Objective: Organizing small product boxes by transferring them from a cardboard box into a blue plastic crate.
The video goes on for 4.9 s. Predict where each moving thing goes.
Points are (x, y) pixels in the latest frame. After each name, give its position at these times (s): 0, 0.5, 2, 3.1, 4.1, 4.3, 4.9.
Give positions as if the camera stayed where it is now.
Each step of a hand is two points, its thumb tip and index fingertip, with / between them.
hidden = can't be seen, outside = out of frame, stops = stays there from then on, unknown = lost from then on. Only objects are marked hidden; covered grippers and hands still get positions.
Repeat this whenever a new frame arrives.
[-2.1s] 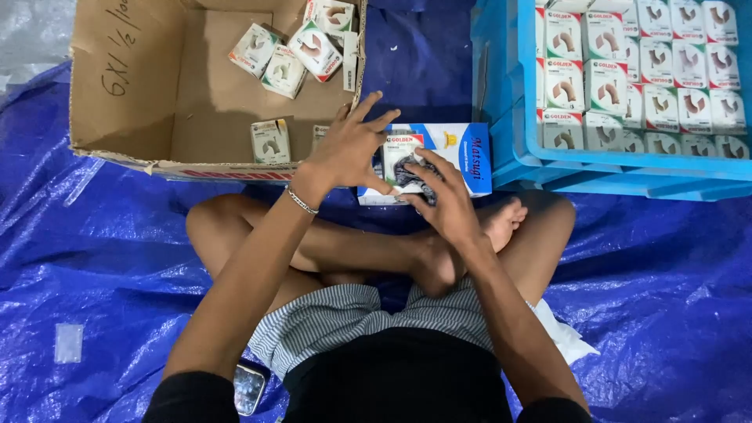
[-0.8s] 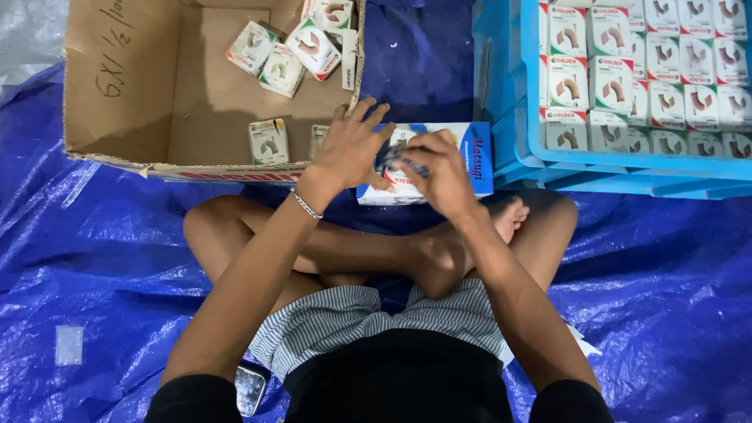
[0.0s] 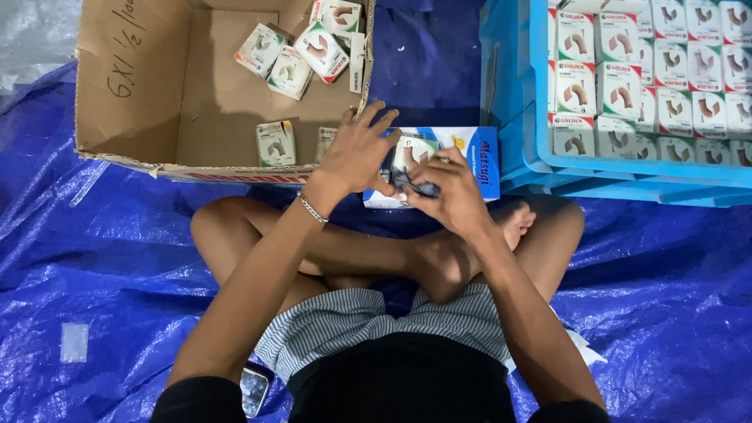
dark grey patterned cloth: (412, 184) (415, 174) (451, 150) (447, 206) (443, 202) (443, 182) (443, 182)
right hand: (404, 187)/(414, 185) (403, 172)/(409, 170) (433, 139)/(435, 135) (429, 180)/(447, 179) (428, 170)/(443, 176) (436, 138)/(446, 143) (425, 151)/(443, 154)

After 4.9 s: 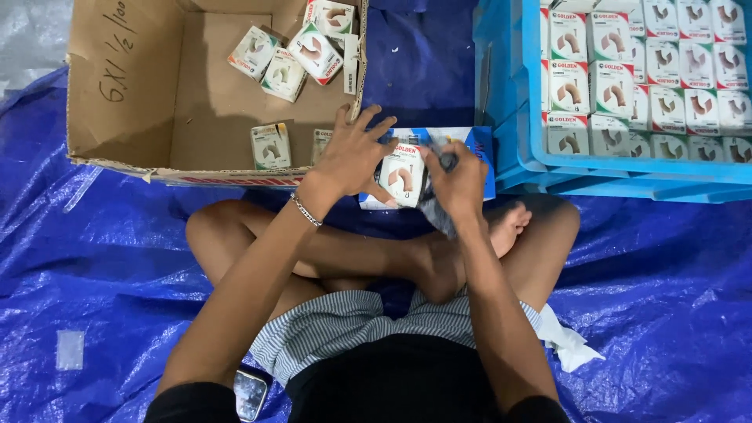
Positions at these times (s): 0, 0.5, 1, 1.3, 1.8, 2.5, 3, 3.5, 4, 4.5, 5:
dark grey patterned cloth: (439, 182) (441, 234) (452, 182) (444, 212) (440, 189) (449, 173) (426, 195) (410, 191) (430, 161) (462, 183) (448, 185)
small white Golden product box: (402, 175) (404, 172) (412, 146) (406, 159) (406, 168) (413, 170) (415, 168) (418, 165) (410, 174) (417, 165) (412, 152)
left hand: (393, 205)/(395, 146) (394, 197)/(396, 143) (404, 162)/(401, 140) (388, 183)/(395, 140) (384, 190)/(404, 147) (417, 205)/(386, 152) (406, 203)/(378, 174) (396, 193)/(377, 173) (405, 204)/(379, 173) (408, 202)/(379, 172) (412, 172)/(397, 140)
right hand: (420, 152)/(439, 155) (415, 201)/(432, 204) (448, 142)/(456, 137) (425, 175)/(432, 172) (431, 149)/(442, 148) (438, 162)/(447, 149) (413, 195)/(412, 185) (396, 192)/(395, 185) (420, 156)/(422, 148) (453, 158)/(457, 151) (443, 145)/(449, 138)

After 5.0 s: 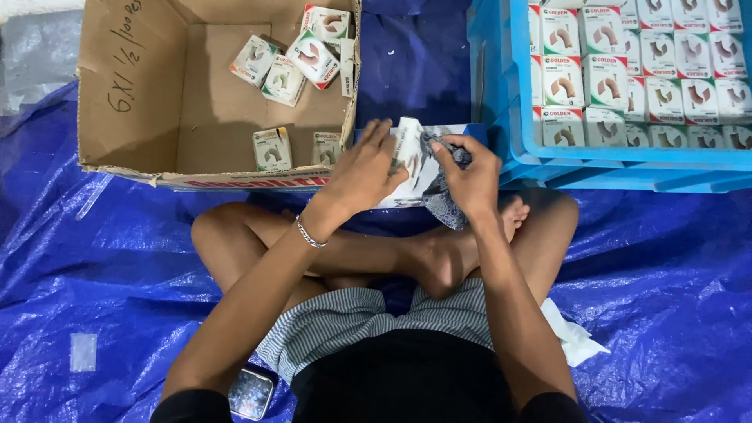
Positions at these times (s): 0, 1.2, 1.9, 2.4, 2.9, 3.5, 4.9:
dark grey patterned cloth: (444, 182) (421, 182) stops
small white Golden product box: (407, 150) (399, 162) (398, 156) (432, 129) (540, 66) (557, 7) hidden
left hand: (407, 170)/(392, 139) (394, 196)/(387, 138) (386, 195)/(384, 119) (419, 171)/(423, 89) (514, 116)/(525, 27) (529, 38)/outside (421, 28)/(411, 33)
right hand: (437, 142)/(442, 135) (401, 186)/(401, 176) (407, 122)/(408, 125) (436, 177)/(450, 83) (549, 108)/(554, 16) (561, 35)/outside (423, 28)/(419, 30)

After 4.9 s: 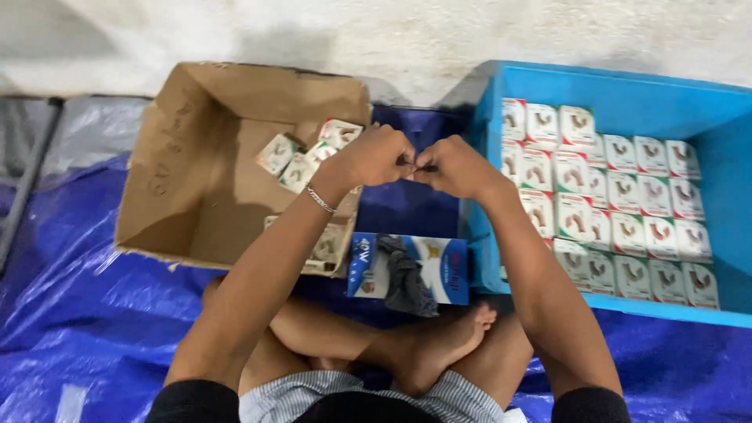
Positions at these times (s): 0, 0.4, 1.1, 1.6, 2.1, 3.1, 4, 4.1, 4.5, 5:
dark grey patterned cloth: (404, 277) (404, 277) (404, 277) (404, 277) (404, 277) (416, 272) (395, 259) (392, 256) (397, 277) (393, 285)
small white Golden product box: hidden hidden hidden (331, 199) (332, 211) (378, 260) (384, 267) (385, 266) (388, 263) (390, 261)
left hand: (412, 174)/(403, 175) (313, 177)/(315, 171) (337, 206)/(334, 191) (325, 222)/(324, 193) (365, 219)/(333, 183) (364, 293)/(373, 236) (375, 293)/(379, 241) stops
right hand: (413, 176)/(410, 176) (322, 179)/(319, 174) (346, 177)/(347, 176) (332, 218)/(321, 183) (320, 247)/(319, 169) (416, 280)/(406, 256) (394, 253)/(389, 232) (387, 255)/(388, 232) (392, 282)/(386, 268) (383, 295)/(386, 277)

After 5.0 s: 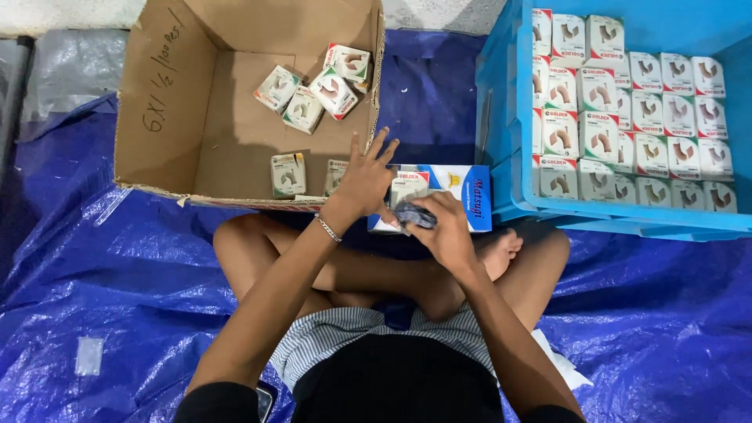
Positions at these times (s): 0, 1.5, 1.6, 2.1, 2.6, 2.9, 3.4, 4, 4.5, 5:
dark grey patterned cloth: (415, 215) (425, 182) (413, 184) (425, 186) (428, 202) (412, 202) (418, 189) (419, 186) (424, 197) (430, 209)
right hand: (407, 223)/(410, 204) (423, 190)/(426, 168) (410, 192)/(411, 170) (420, 192)/(420, 171) (427, 208)/(423, 185) (410, 213)/(398, 195) (422, 199)/(407, 180) (428, 203)/(410, 175) (437, 219)/(425, 183) (439, 234)/(421, 199)

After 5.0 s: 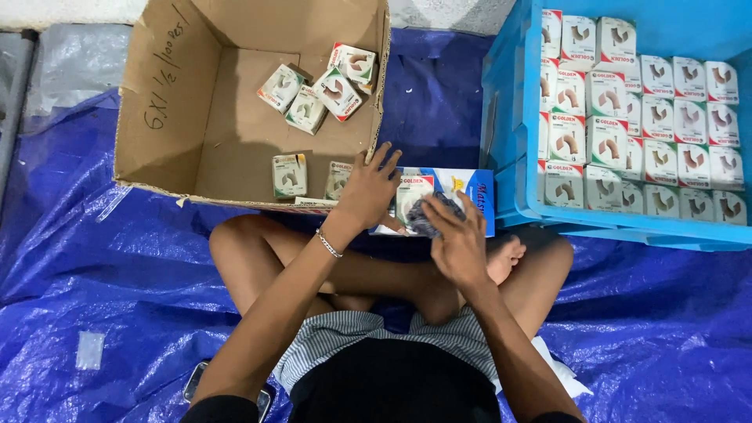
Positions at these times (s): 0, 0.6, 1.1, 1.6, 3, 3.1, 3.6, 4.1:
dark grey patterned cloth: (432, 214) (427, 214) (442, 179) (442, 225) (447, 219) (449, 202) (450, 181) (442, 198)
left hand: (400, 228)/(398, 177) (404, 229)/(404, 175) (401, 229)/(404, 176) (402, 229)/(400, 177) (413, 224)/(401, 176) (417, 229)/(396, 188) (410, 255)/(416, 186) (423, 233)/(401, 180)
right hand: (441, 240)/(423, 203) (419, 233)/(427, 198) (438, 174)/(451, 160) (428, 220)/(443, 228) (436, 204)/(438, 205) (439, 190)/(440, 189) (452, 162)/(455, 167) (434, 192)/(436, 193)

